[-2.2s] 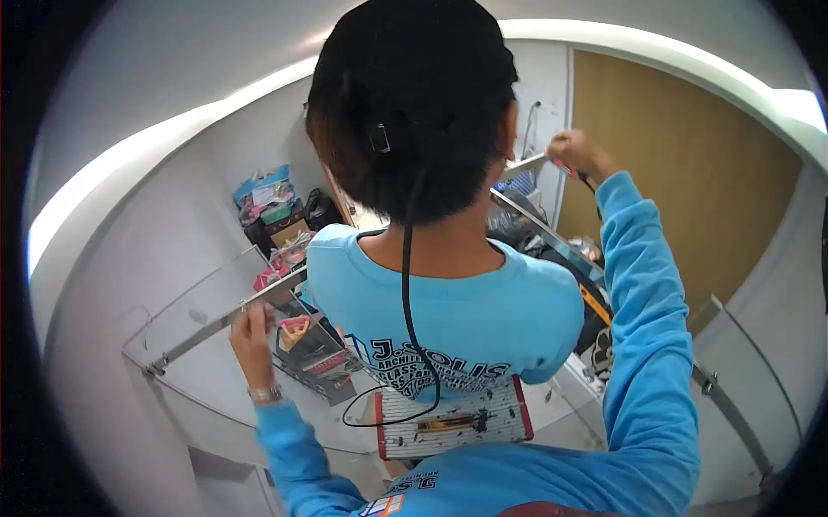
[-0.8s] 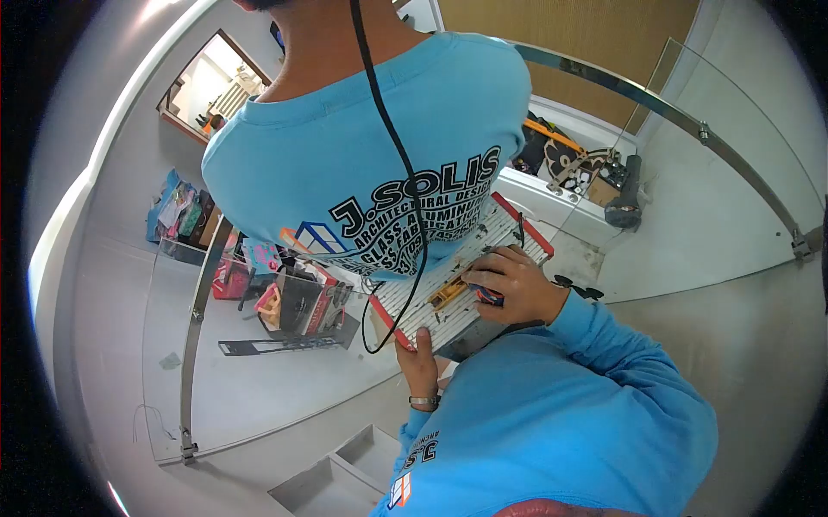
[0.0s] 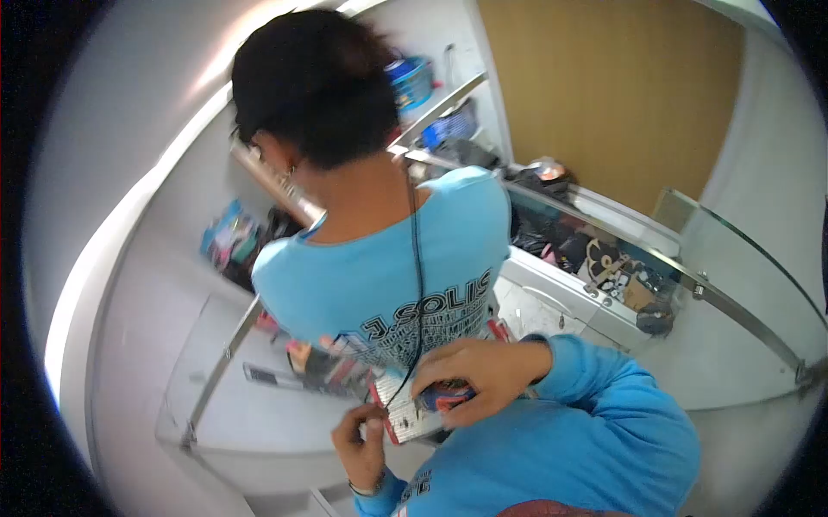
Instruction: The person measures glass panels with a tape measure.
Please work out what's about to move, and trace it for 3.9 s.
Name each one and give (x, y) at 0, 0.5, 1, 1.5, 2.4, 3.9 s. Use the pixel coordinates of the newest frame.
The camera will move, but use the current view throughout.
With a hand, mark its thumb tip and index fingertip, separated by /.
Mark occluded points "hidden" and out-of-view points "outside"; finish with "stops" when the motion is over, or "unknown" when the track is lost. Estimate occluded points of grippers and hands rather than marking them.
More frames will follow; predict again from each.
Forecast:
blue and orange tape measure with yellow blade: (446, 397) (517, 359) (583, 442) (664, 494) hidden hidden
left hand: (379, 417)/(377, 412) (520, 386)/(503, 324) (572, 463)/(598, 429) (658, 358)/(677, 346) unknown
right hand: (451, 419)/(421, 392) (538, 380)/(532, 340) (589, 453)/(611, 459) unknown

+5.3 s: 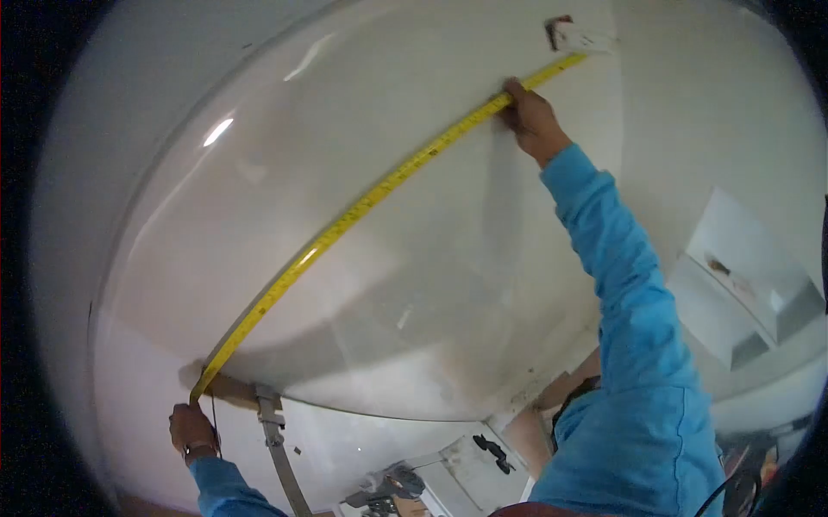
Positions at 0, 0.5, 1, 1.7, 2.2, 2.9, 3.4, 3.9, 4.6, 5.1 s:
blue and orange tape measure with yellow blade: (356, 213) (343, 229) (287, 272) (291, 269) (294, 266) (294, 269) (274, 277) (307, 441) hidden hidden
left hand: (192, 401)/(188, 414) (188, 398)/(185, 413) (184, 394)/(185, 406) (188, 406)/(190, 409) (187, 406)/(188, 412) (190, 403)/(190, 410) (181, 416)/(185, 429) outside unknown
right hand: (512, 82)/(502, 89) (532, 87)/(511, 90) (525, 87)/(520, 81) (530, 78)/(520, 77) (528, 80)/(523, 74) (532, 77)/(522, 74) (521, 95)/(512, 92) (516, 198)/(505, 204) unknown

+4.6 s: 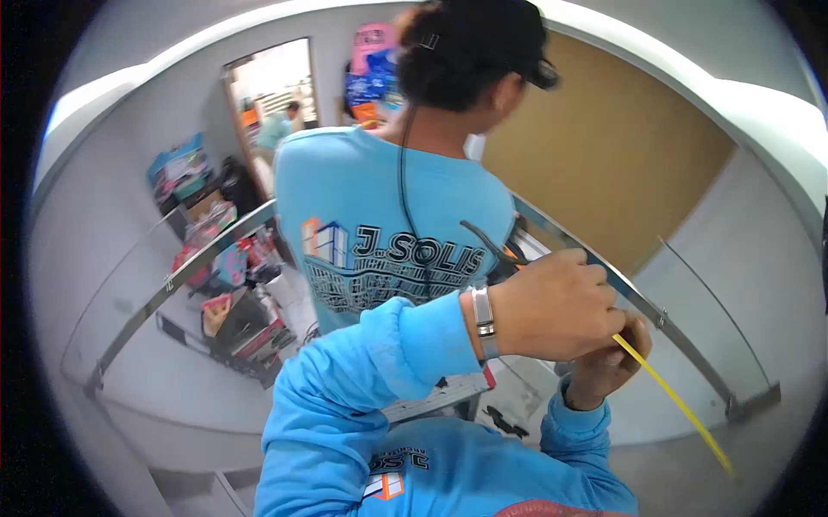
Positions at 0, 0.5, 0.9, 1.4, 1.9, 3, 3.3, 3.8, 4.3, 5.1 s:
blue and orange tape measure with yellow blade: (634, 353) (506, 300) (570, 288) (549, 312) (563, 273) (283, 106) (283, 118) (200, 214) (198, 218) (281, 181)
left hand: (600, 338)/(597, 324) (521, 320)/(522, 308) (573, 297)/(568, 292) (552, 312)/(546, 293) (442, 339)/(421, 324) (286, 123)/(277, 154) (264, 108)/(268, 125) (90, 309)/(99, 310) (117, 295)/(128, 298) (133, 301)/(139, 305)
right hand: (614, 353)/(628, 323) (525, 357)/(514, 293) (558, 335)/(539, 301) (561, 318)/(546, 300) (578, 259)/(553, 252) (438, 100)/(432, 101) (424, 101)/(417, 98) (436, 102)/(429, 96) (445, 102)/(439, 95) (447, 108)/(440, 98)

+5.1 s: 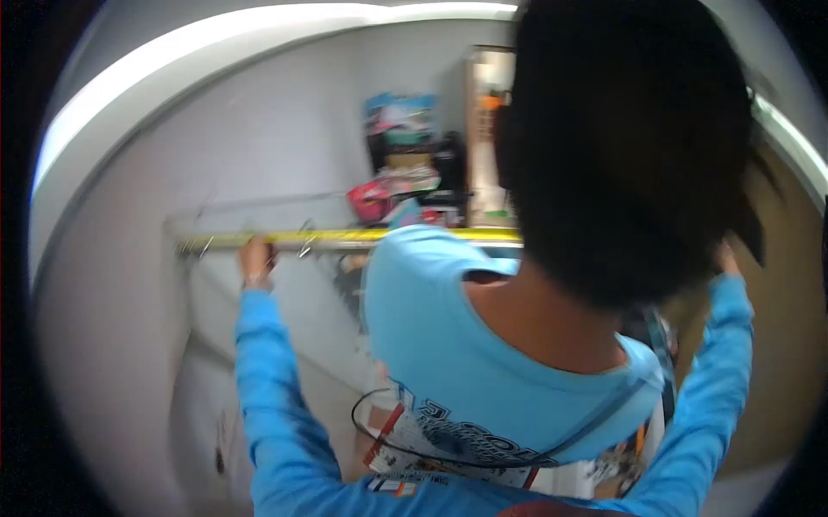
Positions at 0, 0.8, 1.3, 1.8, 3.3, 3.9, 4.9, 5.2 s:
blue and orange tape measure with yellow blade: (472, 235) (667, 265) (675, 266) stops
right hand: (686, 248)/(684, 230) (684, 276)/(680, 261) stops

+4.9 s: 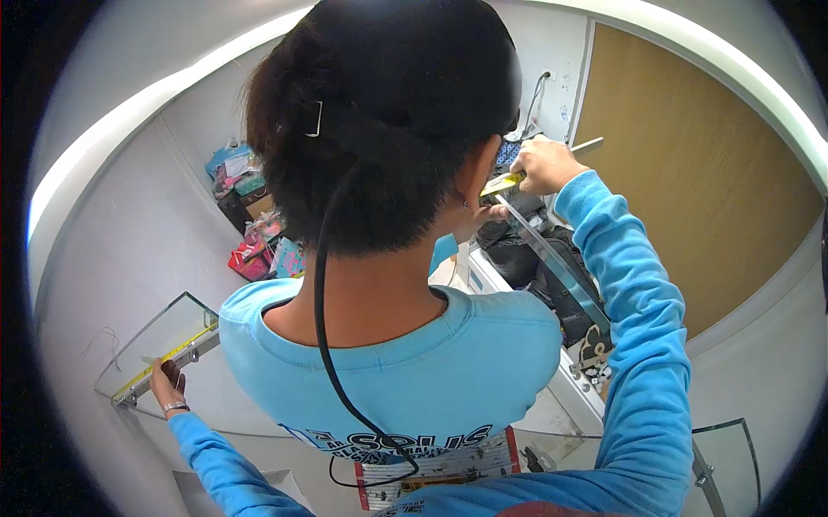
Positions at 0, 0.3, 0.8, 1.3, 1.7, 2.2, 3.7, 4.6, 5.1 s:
right hand: (529, 181)/(518, 172) (529, 183)/(519, 173) (530, 182)/(518, 174) (521, 194)/(517, 176) (515, 201)/(519, 175) stops

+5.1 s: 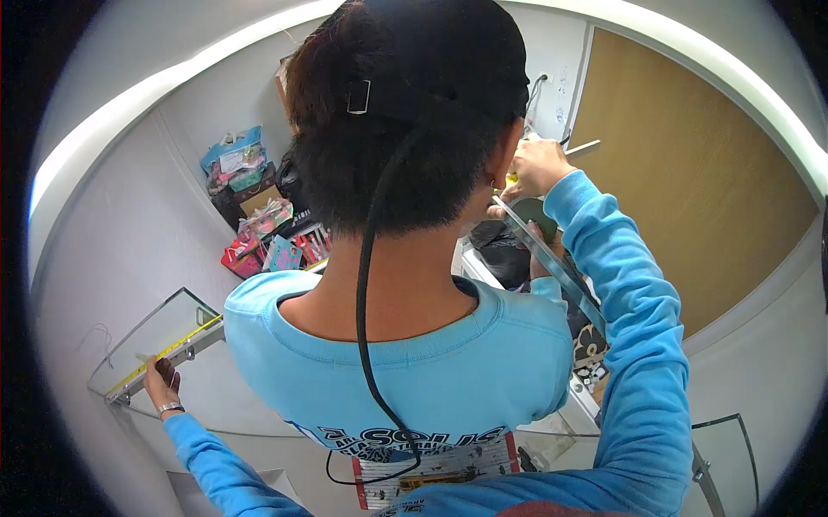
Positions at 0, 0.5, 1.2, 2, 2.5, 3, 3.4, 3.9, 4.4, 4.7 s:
blue and orange tape measure with yellow blade: (512, 177) (512, 177) (512, 177) (513, 181) (519, 171) (550, 164) (553, 148) (565, 149) (565, 170) (535, 174)
left hand: (150, 353)/(159, 358) (150, 354)/(159, 359) (149, 355)/(159, 359) (147, 355)/(157, 358) (138, 349)/(148, 351) (83, 249)/(94, 247) (140, 198)/(147, 198) (203, 137)/(207, 141) (285, 125)/(292, 133) (329, 108)/(336, 121)
right hand: (508, 198)/(522, 171) (508, 197)/(521, 171) (514, 187)/(518, 167) (516, 191)/(517, 167) (536, 173)/(532, 159) (557, 168)/(558, 164) (573, 158)/(576, 150) (595, 160)/(599, 154) (544, 162)/(543, 144) (507, 155)/(515, 145)

